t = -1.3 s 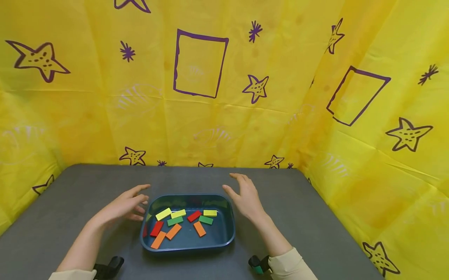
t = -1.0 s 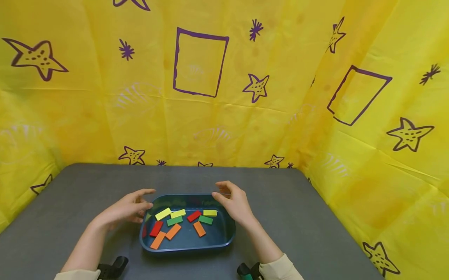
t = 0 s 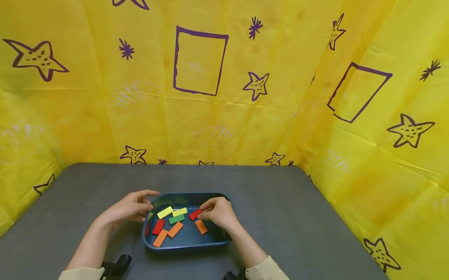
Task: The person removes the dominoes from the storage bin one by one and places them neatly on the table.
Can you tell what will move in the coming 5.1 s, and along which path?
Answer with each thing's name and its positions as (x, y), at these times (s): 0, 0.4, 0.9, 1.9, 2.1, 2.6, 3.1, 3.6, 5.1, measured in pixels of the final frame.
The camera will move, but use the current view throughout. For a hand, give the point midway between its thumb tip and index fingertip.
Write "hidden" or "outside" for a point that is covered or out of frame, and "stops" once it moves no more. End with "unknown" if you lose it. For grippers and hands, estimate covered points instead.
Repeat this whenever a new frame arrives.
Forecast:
orange domino: (201, 227) (201, 227) (200, 227) (200, 224) (200, 222) (199, 213) (209, 199) (224, 188) (239, 187)
right hand: (196, 216) (196, 224) (195, 230) (196, 227) (196, 226) (197, 217) (207, 202) (221, 189) (237, 188)

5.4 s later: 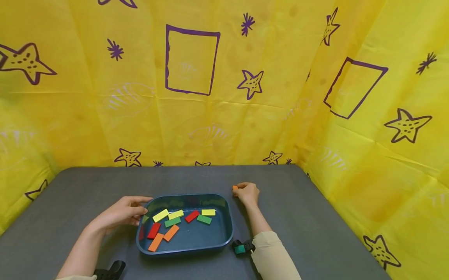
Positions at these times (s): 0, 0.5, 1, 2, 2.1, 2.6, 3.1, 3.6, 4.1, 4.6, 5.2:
right hand: (233, 190) (234, 191) (234, 193) (236, 186) (235, 183) (210, 190) (200, 200) (191, 210) (190, 218) (191, 221) (191, 224)

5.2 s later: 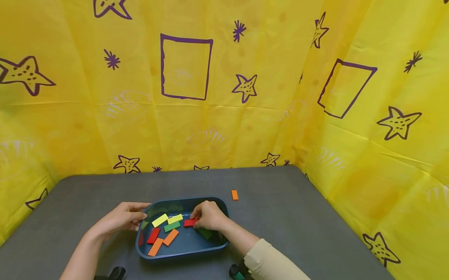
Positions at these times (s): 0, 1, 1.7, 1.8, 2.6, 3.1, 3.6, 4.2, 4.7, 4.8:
red domino: (190, 222) (189, 209) (208, 187) (213, 186) (239, 183) (241, 190) (241, 192) stops
right hand: (189, 227) (187, 213) (207, 191) (211, 189) (238, 187) (240, 193) (239, 195) (240, 195) (239, 190) (237, 190)

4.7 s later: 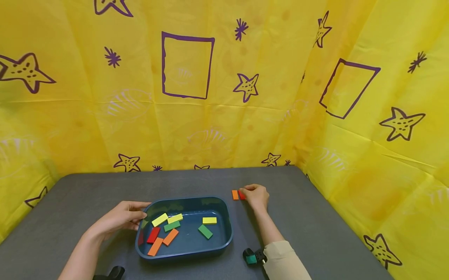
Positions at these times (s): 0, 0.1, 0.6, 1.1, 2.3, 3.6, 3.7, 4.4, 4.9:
green domino: (205, 231) (205, 231) (205, 231) (205, 231) (203, 231) (199, 224) (199, 223) (202, 209) (214, 193)
right hand: (240, 190) (238, 190) (220, 191) (203, 202) (198, 231) (196, 227) (195, 226) (197, 210) (210, 194)

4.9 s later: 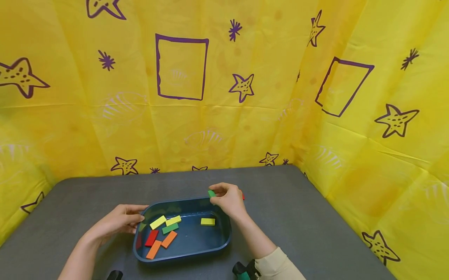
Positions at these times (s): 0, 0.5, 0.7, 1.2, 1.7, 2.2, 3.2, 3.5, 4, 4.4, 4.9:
green domino: (212, 194) (229, 184) (236, 184) (248, 187) (247, 190) stops
right hand: (207, 195) (225, 186) (233, 184) (245, 188) (245, 191) (245, 192) (246, 192) (247, 189) (228, 182) (207, 195) (193, 208)

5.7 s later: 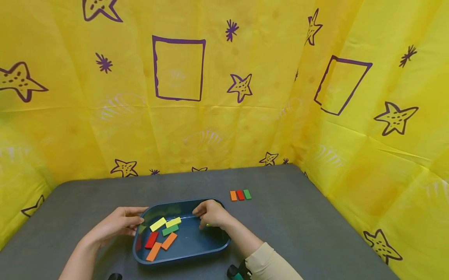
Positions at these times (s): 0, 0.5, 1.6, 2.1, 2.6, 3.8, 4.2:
yellow domino: (208, 225) (202, 226) (196, 217) (197, 208) (200, 201) (236, 183) (249, 183)
right hand: (194, 224) (197, 227) (191, 220) (189, 211) (193, 199) (233, 180) (246, 180)

